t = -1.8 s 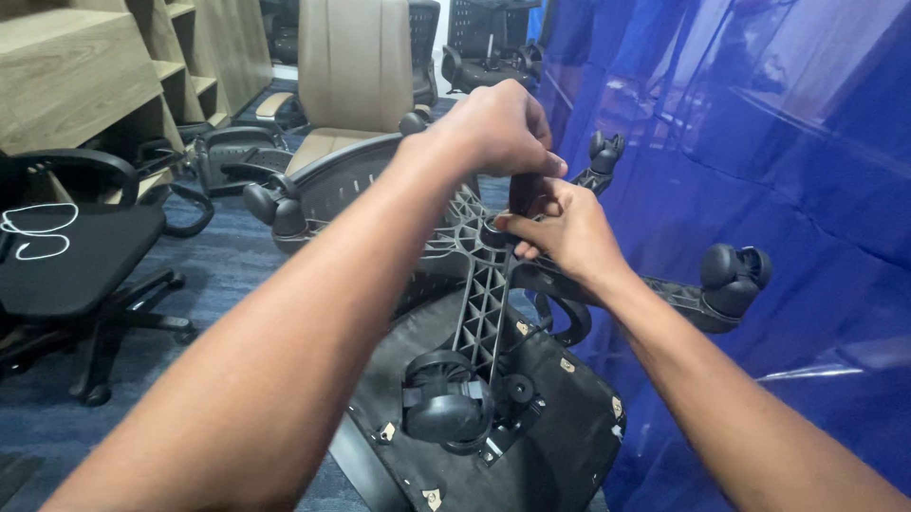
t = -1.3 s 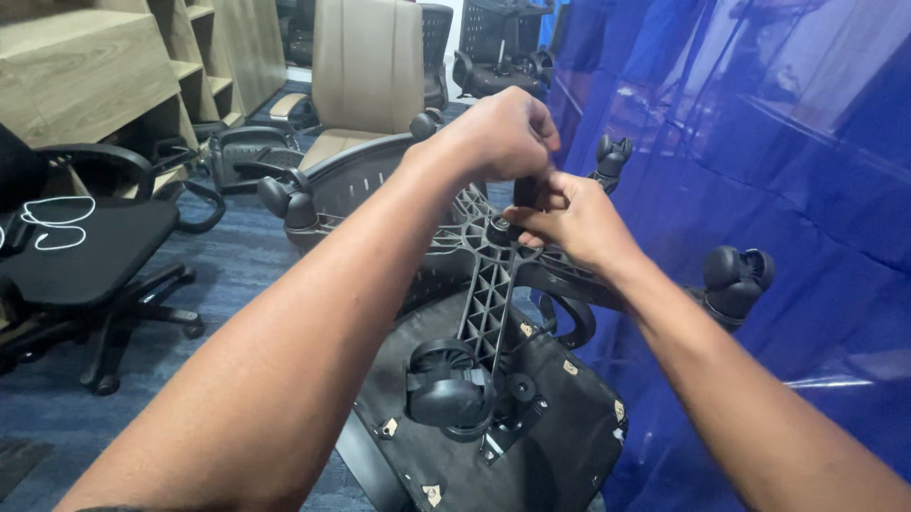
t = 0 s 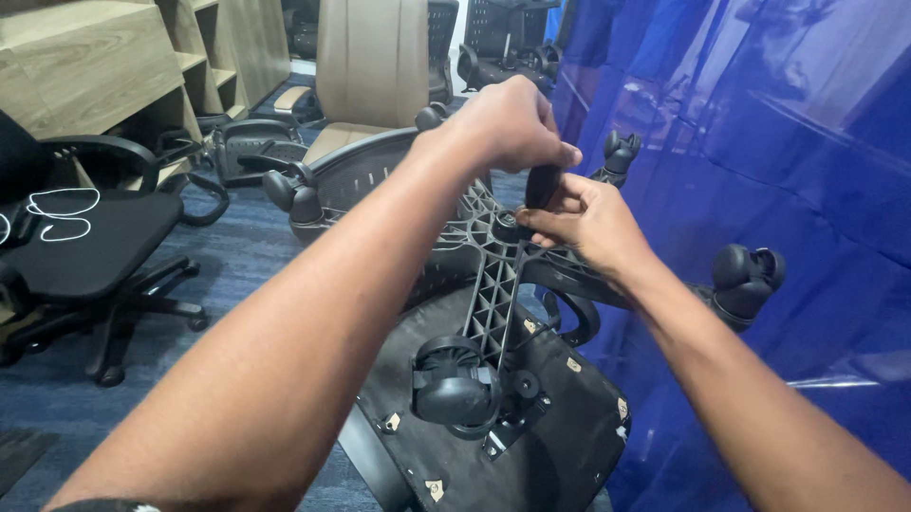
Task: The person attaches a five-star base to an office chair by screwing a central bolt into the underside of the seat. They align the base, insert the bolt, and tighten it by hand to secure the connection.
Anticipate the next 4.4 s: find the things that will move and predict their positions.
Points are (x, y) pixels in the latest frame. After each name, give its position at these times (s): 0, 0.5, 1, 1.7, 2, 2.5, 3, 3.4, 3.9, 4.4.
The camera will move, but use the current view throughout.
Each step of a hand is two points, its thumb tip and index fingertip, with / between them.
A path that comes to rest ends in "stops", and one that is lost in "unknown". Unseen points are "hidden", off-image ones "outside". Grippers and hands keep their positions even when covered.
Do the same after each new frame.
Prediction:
black-handled screwdriver: (542, 186) (545, 189) (542, 191) (540, 195) (543, 201) (539, 198) (531, 204) (530, 210) (540, 197) (538, 207)
left hand: (561, 161)/(542, 152) (553, 173)/(569, 149) (548, 174)/(554, 149) (549, 179)/(572, 147) (572, 172)/(544, 155) (557, 169)/(551, 157) (563, 179)/(551, 160) (543, 191)/(557, 168) (549, 178)/(547, 153) (568, 179)/(541, 164)
right hand: (524, 217)/(522, 200) (533, 228)/(531, 210) (526, 229)/(520, 218) (520, 229)/(514, 219) (509, 226)/(536, 217) (510, 228)/(515, 222) (510, 232)/(514, 222) (520, 242)/(509, 220) (522, 231)/(519, 211) (506, 228)/(528, 222)

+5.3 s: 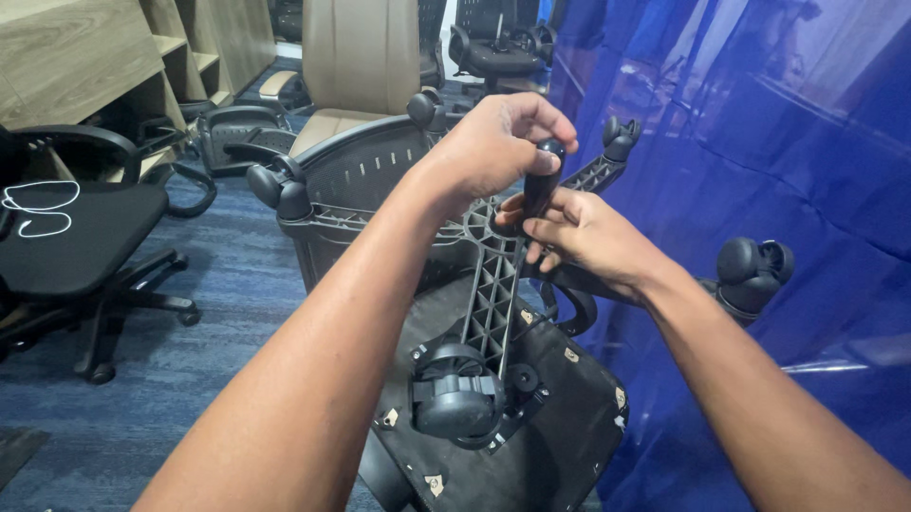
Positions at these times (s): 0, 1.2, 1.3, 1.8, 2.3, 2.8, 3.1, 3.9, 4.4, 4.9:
black-handled screwdriver: (541, 185) (542, 176) (542, 173) (547, 178) (542, 174) (551, 179) (545, 180) (548, 176) (566, 150) (567, 145)
five-star chair base with casters: (503, 232) (503, 232) (503, 232) (503, 232) (503, 232) (503, 232) (503, 232) (503, 232) (544, 224) (556, 213)
left hand: (557, 164)/(576, 134) (566, 146)/(545, 136) (566, 143)/(554, 132) (562, 152)/(559, 128) (558, 150)/(562, 121) (578, 150)/(580, 129) (550, 151)/(575, 118) (562, 154)/(561, 120) (529, 322)/(505, 334) (596, 303)/(543, 295)
right hand: (526, 227)/(510, 215) (532, 210)/(523, 202) (526, 208)/(525, 195) (530, 214)/(530, 204) (521, 214)/(532, 200) (515, 210)/(535, 194) (544, 202)/(533, 186) (537, 202)/(536, 175) (550, 180)/(559, 173) (545, 189)/(549, 168)

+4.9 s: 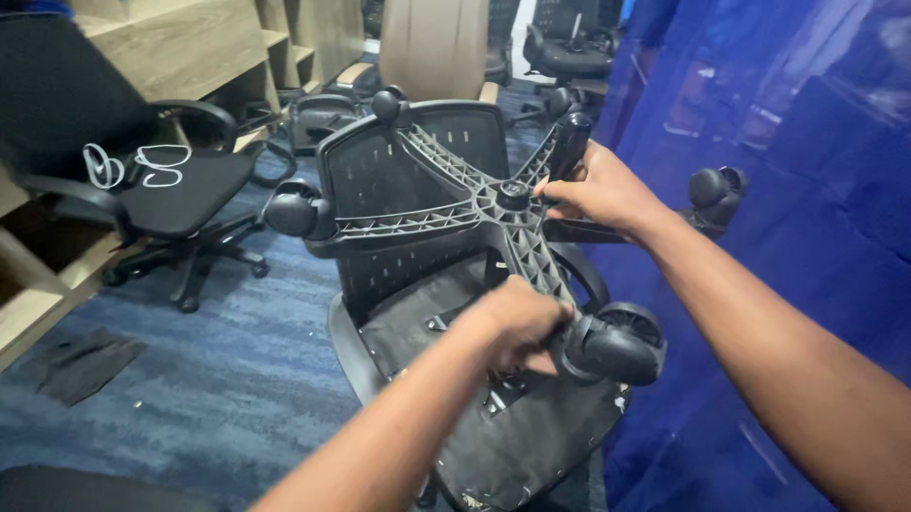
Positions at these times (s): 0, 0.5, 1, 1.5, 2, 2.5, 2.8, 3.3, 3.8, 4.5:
black-handled screwdriver: (567, 151) (571, 152) (579, 169) (574, 175) (560, 172) (568, 172) (567, 172) (548, 163) (538, 149) (527, 149)
five-star chair base with casters: (511, 206) (506, 203) (507, 206) (501, 210) (503, 212) (503, 212) (502, 211) (477, 202) (481, 196) (513, 206)
black mesh-back office chair: (463, 310) (457, 295) (454, 289) (451, 288) (458, 282) (452, 283) (449, 283) (439, 297) (459, 285) (477, 283)
left hand: (576, 307)/(535, 296) (424, 248)/(424, 223) (417, 232)/(441, 216) (414, 225)/(445, 211) (413, 219)/(455, 200) (417, 211)/(460, 197) (416, 214)/(458, 197) (475, 271)/(448, 281) (418, 283)/(410, 267) (385, 235)/(398, 223)
right hand: (540, 192)/(549, 172) (548, 185)/(552, 180) (555, 195)/(558, 187) (543, 202)/(549, 199) (530, 196)/(531, 210) (537, 194)/(539, 201) (536, 199)/(541, 204) (520, 190)/(523, 190) (512, 175)/(522, 169) (512, 170)/(513, 182)

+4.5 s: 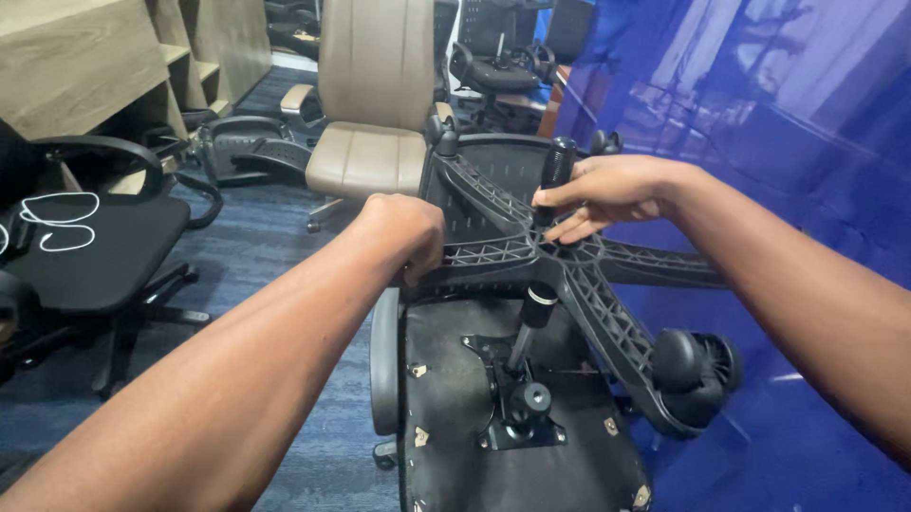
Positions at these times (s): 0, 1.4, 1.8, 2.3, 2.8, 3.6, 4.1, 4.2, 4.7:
black-handled screwdriver: (554, 175) (549, 154) (551, 163) (537, 156) (553, 114) (530, 163) (462, 244) (459, 260) (469, 291)
five-star chair base with casters: (564, 242) (570, 247) (560, 254) (543, 245) (556, 239) (562, 254) (522, 219) (520, 223) (528, 217)
black mesh-back office chair: (505, 320) (520, 314) (506, 312) (498, 303) (515, 309) stops
left hand: (402, 283)/(409, 265) (391, 216)/(406, 198) (407, 194)/(420, 168) (467, 224)/(481, 200) (479, 198)/(502, 184) (491, 193)/(520, 184) (493, 194)/(499, 198) (482, 209)/(491, 210) (437, 272)/(469, 263)
right hand: (544, 199)/(535, 209) (534, 175)/(530, 192) (530, 176)/(531, 191) (515, 165)/(519, 181) (531, 120)/(535, 133) (505, 161)/(506, 185) (442, 247)/(451, 251) (438, 262)/(449, 268) (447, 296)/(461, 296)

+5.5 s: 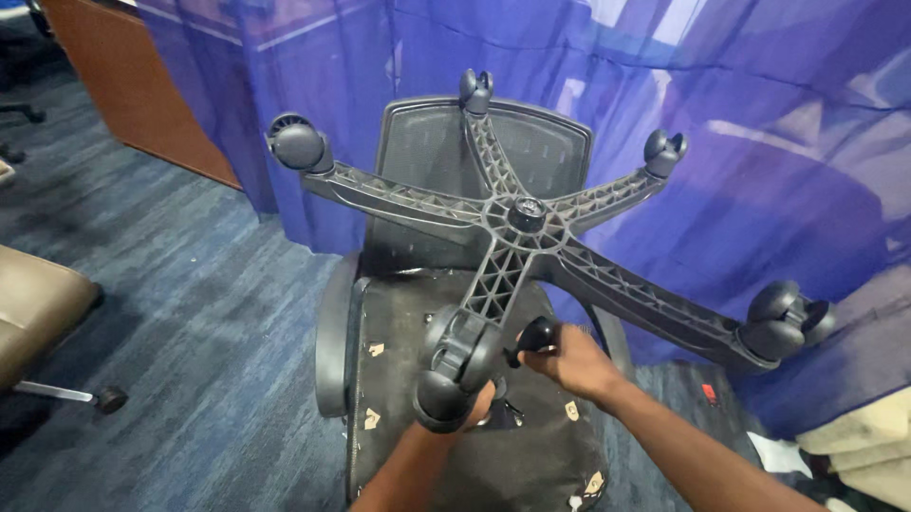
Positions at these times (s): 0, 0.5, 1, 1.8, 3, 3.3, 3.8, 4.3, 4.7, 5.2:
black-handled screwdriver: (534, 338) (542, 354) (545, 345) (538, 319) (529, 334) (521, 322) (530, 319) (544, 337) stops
left hand: (484, 387)/(493, 359) (497, 390)/(508, 363) (513, 382)/(511, 351) (515, 363)/(518, 339) (522, 368)/(512, 346) (503, 355)/(503, 330) (523, 361)/(528, 332) (532, 360)/(524, 329) (534, 363)/(530, 334) (534, 370)/(526, 342)
right hand: (523, 360)/(521, 346) (525, 375)/(538, 362) (521, 361)/(542, 355) (522, 327)/(536, 310) (519, 327)/(560, 355) (534, 334)/(536, 308) (526, 322)/(538, 314) (541, 348)/(534, 329) (541, 339)/(556, 334) (534, 339)/(561, 344)

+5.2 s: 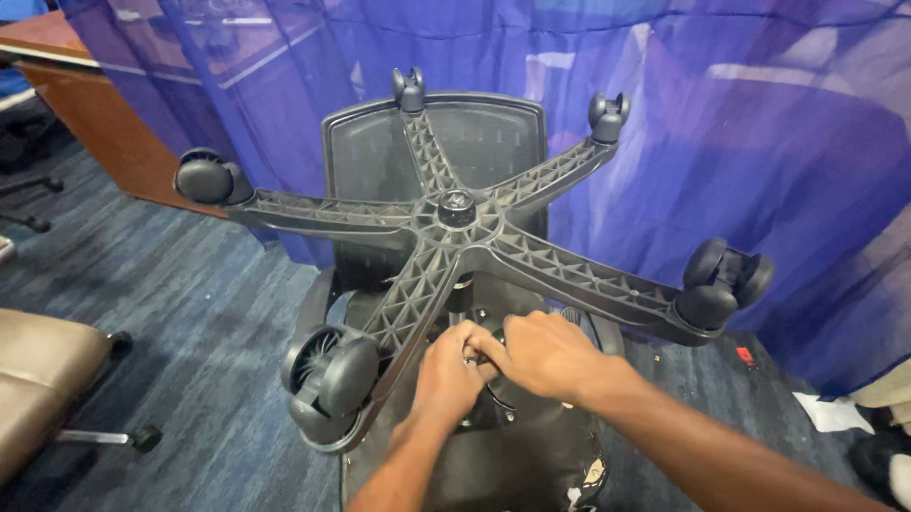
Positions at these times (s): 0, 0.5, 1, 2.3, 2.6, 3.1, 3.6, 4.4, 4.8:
black-handled screwdriver: (495, 338) (499, 343) (484, 349) (494, 313) (487, 316) (489, 318) (472, 301) (477, 315) (484, 326)
left hand: (494, 372)/(485, 343) (500, 375)/(495, 341) (503, 365)/(489, 334) (491, 330)/(492, 304) (478, 331)/(469, 297) (492, 340)/(483, 313) (479, 319)/(464, 299) (482, 326)/(468, 303) (493, 335)/(474, 309)
right hand: (475, 342)/(515, 341) (482, 341)/(522, 351) (483, 327)/(518, 327) (480, 313)/(505, 313) (471, 317)/(506, 320) (473, 313)/(509, 313) (471, 314)/(480, 292) (473, 321)/(490, 304) (477, 325)/(494, 316)

